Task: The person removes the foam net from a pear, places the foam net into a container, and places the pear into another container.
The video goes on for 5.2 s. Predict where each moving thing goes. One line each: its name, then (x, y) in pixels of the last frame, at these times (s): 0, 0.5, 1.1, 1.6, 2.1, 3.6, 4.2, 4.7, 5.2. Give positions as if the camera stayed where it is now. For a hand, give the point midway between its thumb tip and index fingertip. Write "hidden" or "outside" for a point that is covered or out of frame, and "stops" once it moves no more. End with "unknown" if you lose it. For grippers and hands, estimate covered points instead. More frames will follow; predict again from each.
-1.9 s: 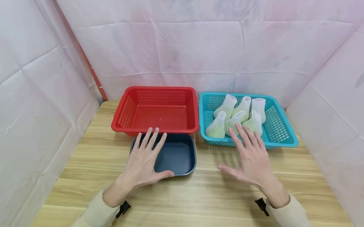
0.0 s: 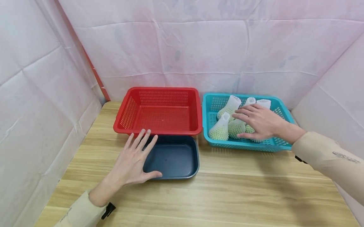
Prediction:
green pear: (219, 132) (219, 132) (218, 131) (216, 131) (216, 132) (222, 125) (225, 128) (227, 137) (224, 159)
white foam net: (220, 128) (220, 128) (218, 127) (215, 126) (214, 127) (220, 122) (224, 122) (227, 133) (224, 155)
right hand: (243, 126) (237, 126) (229, 125) (226, 127) (223, 130) (229, 124) (236, 126) (239, 138) (234, 160)

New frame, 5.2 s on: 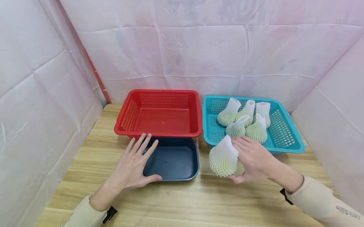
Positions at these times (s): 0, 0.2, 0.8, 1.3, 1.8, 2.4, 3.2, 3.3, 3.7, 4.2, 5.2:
green pear: (223, 162) (222, 169) (217, 183) (214, 187) (214, 187) (213, 188) (216, 190) (216, 190) (220, 184) (218, 175) (209, 164)
white foam net: (224, 158) (222, 165) (217, 179) (214, 184) (214, 183) (213, 183) (214, 187) (214, 188) (216, 182) (212, 173) (202, 163)
right hand: (234, 162) (231, 170) (228, 184) (225, 189) (224, 188) (224, 190) (224, 193) (224, 193) (227, 187) (226, 178) (217, 166)

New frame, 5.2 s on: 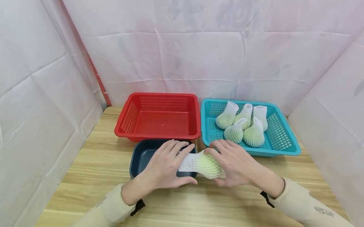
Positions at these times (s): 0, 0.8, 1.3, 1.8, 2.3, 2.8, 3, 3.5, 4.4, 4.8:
green pear: (208, 165) (201, 164) (199, 163) (197, 159) (197, 159) (198, 160) (199, 160) (201, 159) (207, 155) (208, 154)
white foam net: (200, 164) (197, 164) (196, 163) (193, 159) (193, 160) (192, 160) (192, 160) (190, 160) (172, 160) (168, 159)
left hand: (201, 166) (200, 163) (196, 163) (193, 161) (193, 162) (192, 162) (192, 162) (189, 162) (170, 161) (166, 163)
right hand: (215, 168) (207, 165) (205, 164) (205, 161) (207, 161) (207, 162) (207, 162) (208, 160) (216, 155) (217, 154)

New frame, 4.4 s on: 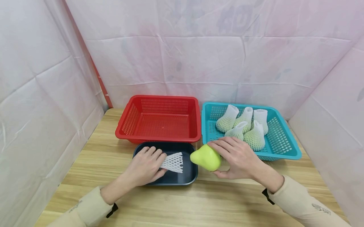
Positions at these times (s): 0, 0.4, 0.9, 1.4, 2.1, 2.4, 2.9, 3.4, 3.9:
green pear: (207, 158) (208, 157) (208, 156) (205, 153) (196, 143) (189, 138) (178, 129) (171, 125) (169, 122)
white foam net: (172, 163) (168, 162) (166, 162) (165, 171) (162, 171) stops
left hand: (171, 164) (166, 165) (164, 168) (166, 168) (159, 161) (157, 160) stops
right hand: (216, 158) (218, 157) (218, 156) (216, 155) (205, 144) (198, 140) (186, 131) (179, 125) (176, 123)

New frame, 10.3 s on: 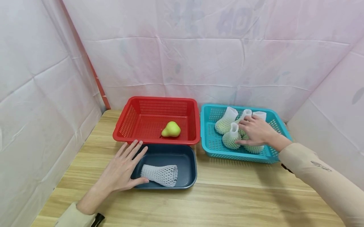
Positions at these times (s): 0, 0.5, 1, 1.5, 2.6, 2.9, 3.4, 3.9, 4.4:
pear wrapped in white foam net: (232, 137) (230, 138) (228, 139) (226, 139) (229, 134) (229, 133) (226, 134) (222, 142) (219, 159)
right hand: (245, 136) (240, 139) (236, 141) (235, 143) (238, 137) (237, 135) (234, 137) (228, 144) (225, 160)

